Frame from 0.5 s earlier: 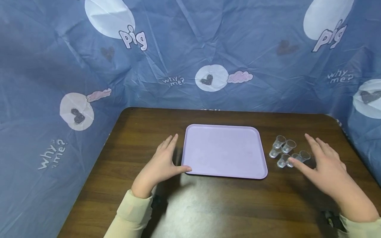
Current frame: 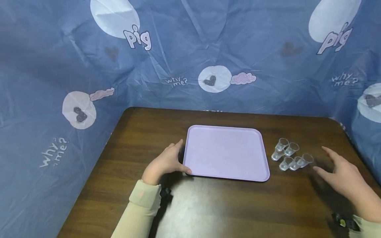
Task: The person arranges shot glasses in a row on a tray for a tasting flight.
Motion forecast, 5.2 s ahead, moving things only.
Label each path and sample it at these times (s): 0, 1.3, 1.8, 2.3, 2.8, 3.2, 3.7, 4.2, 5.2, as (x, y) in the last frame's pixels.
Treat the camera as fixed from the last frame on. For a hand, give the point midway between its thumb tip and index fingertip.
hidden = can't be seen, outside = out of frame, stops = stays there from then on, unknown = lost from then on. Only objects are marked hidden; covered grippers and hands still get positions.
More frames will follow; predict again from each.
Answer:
clear shot glass: (305, 161) (305, 161) (312, 156) (311, 146) (284, 141) (257, 141) (227, 145) (206, 147) (196, 148)
right hand: (310, 154) (296, 159) (303, 154) (301, 144) (277, 141) (249, 142) (223, 144) (203, 147) (193, 148)

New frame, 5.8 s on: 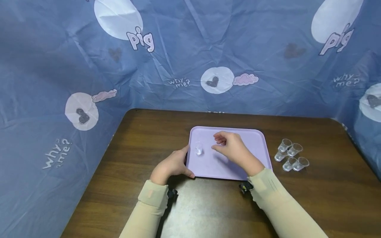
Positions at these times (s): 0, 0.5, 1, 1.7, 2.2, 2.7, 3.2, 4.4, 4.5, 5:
clear shot glass: (301, 164) (301, 164) (301, 164) (301, 164) (301, 164) (302, 163) (304, 164) (304, 147) (300, 145) (275, 143)
right hand: (211, 141) (247, 137) (288, 139) (302, 155) (295, 162) (292, 162) (294, 161) (295, 146) (291, 145) (266, 143)

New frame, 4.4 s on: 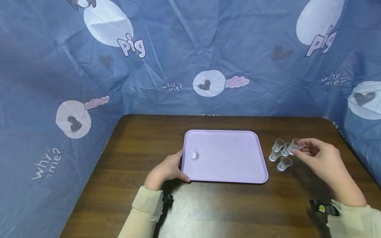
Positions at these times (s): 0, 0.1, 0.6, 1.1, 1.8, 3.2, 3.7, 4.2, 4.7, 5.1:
clear shot glass: (295, 147) (291, 145) (266, 143) (238, 147) (215, 152) (205, 153) stops
right hand: (287, 146) (283, 144) (259, 144) (233, 148) (212, 151) (202, 152) (203, 150) (211, 149) (225, 146) (237, 144)

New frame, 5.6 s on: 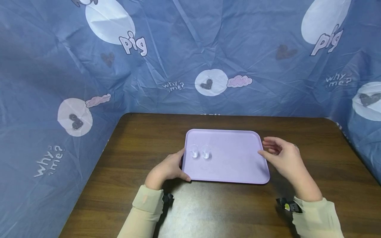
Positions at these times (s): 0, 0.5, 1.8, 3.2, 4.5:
clear shot glass: (286, 165) (286, 165) (286, 165) (289, 165) (270, 158)
right hand: (255, 145) (272, 147) (281, 162) (281, 162) (263, 157)

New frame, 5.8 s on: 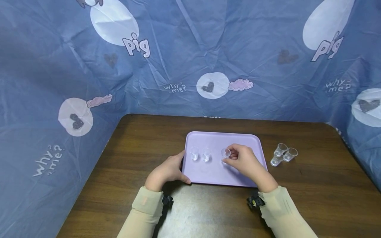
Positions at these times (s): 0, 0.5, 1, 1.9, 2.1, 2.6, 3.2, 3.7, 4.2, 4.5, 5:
right hand: (222, 155) (218, 154) (216, 154) (219, 153) (222, 152) (237, 148) (258, 148) (271, 149) (274, 152) (274, 155) (272, 158)

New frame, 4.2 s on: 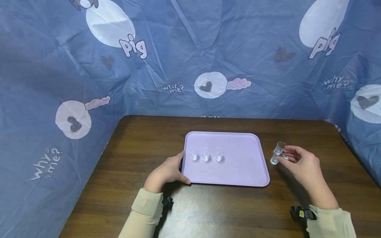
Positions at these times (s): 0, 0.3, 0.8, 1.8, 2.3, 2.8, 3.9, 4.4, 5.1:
clear shot glass: (275, 159) (275, 159) (276, 158) (276, 157) (264, 154) (250, 156) (233, 156) stops
right hand: (274, 151) (273, 154) (272, 156) (270, 155) (259, 153) (246, 154) (228, 154) (228, 154) (232, 153)

